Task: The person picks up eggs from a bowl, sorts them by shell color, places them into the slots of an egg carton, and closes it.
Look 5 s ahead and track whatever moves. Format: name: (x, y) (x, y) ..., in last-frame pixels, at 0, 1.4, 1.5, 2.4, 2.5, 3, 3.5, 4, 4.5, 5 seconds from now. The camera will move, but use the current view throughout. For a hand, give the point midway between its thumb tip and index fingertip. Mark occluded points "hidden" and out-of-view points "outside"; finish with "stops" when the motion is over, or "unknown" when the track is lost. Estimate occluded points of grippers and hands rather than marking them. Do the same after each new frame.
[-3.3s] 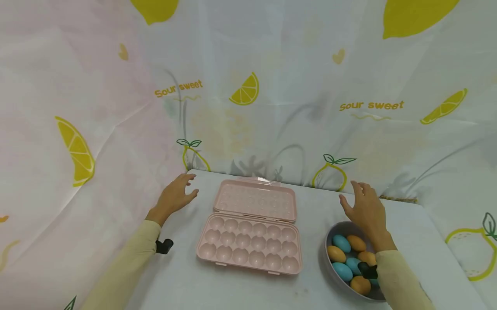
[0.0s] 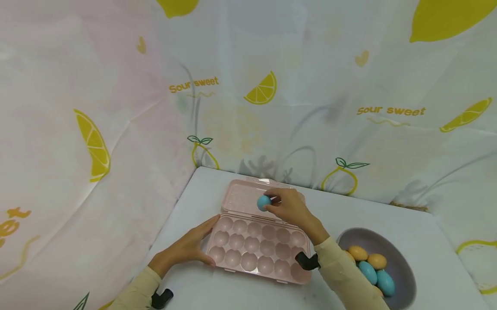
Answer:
blue egg: (264, 203) (226, 225) stops
right hand: (258, 204) (221, 225) (221, 225) (259, 219) (271, 218) (326, 230) (357, 256) (372, 263) (370, 263) (365, 270)

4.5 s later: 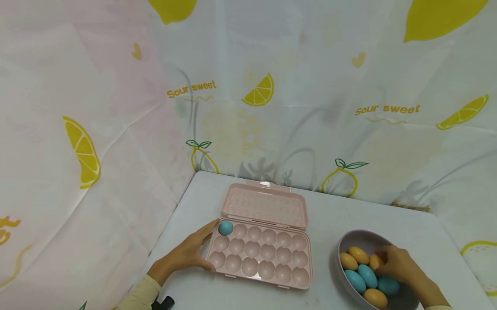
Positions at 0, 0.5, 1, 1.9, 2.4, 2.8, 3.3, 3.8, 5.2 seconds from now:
blue egg: (367, 276) (367, 276) (365, 271) (351, 239) (321, 220) (287, 215) (251, 222) (241, 225) (240, 231)
right hand: (372, 264) (366, 271) (364, 278) (343, 239) (316, 222) (281, 217) (245, 224) (234, 228) (252, 226)

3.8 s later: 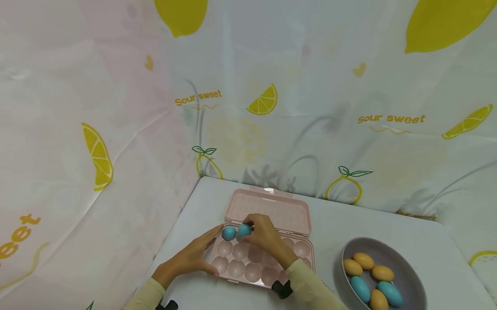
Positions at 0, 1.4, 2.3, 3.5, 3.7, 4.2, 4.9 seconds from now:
right hand: (237, 232) (255, 232) (329, 249) (356, 287) (352, 286) (348, 284) (353, 282)

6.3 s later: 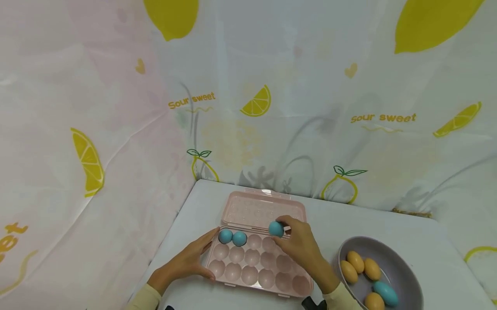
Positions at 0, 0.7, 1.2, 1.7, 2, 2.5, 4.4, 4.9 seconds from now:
blue egg: (276, 229) (257, 235) (255, 240) stops
right hand: (270, 232) (250, 236) (248, 240) (251, 239) (259, 235) (279, 232) (375, 289) (374, 290)

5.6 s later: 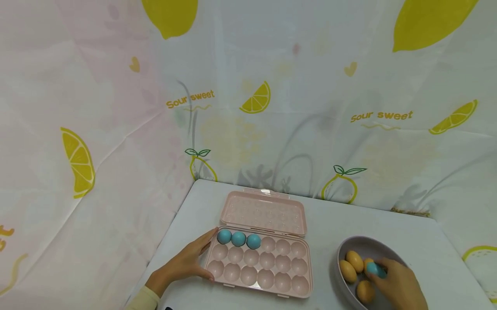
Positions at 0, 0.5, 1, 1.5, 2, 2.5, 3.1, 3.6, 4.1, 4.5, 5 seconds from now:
blue egg: (375, 271) (355, 253) (331, 244) (306, 240) (286, 240) (273, 241) (268, 244) stops
right hand: (367, 270) (347, 253) (323, 242) (298, 240) (278, 240) (266, 241) (262, 244) (268, 240) (291, 236) (326, 243) (354, 264)

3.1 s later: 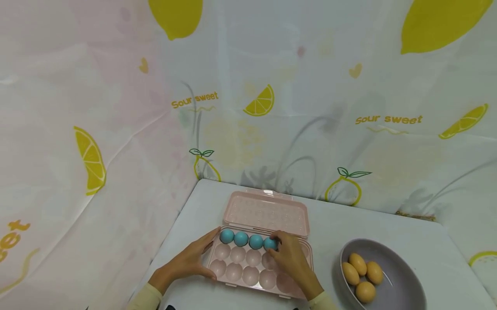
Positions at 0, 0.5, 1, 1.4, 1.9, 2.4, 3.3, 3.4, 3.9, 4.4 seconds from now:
right hand: (264, 244) (270, 241) (293, 238) (328, 246) (357, 268) (369, 271) (368, 273) (368, 272) (368, 270) (377, 266)

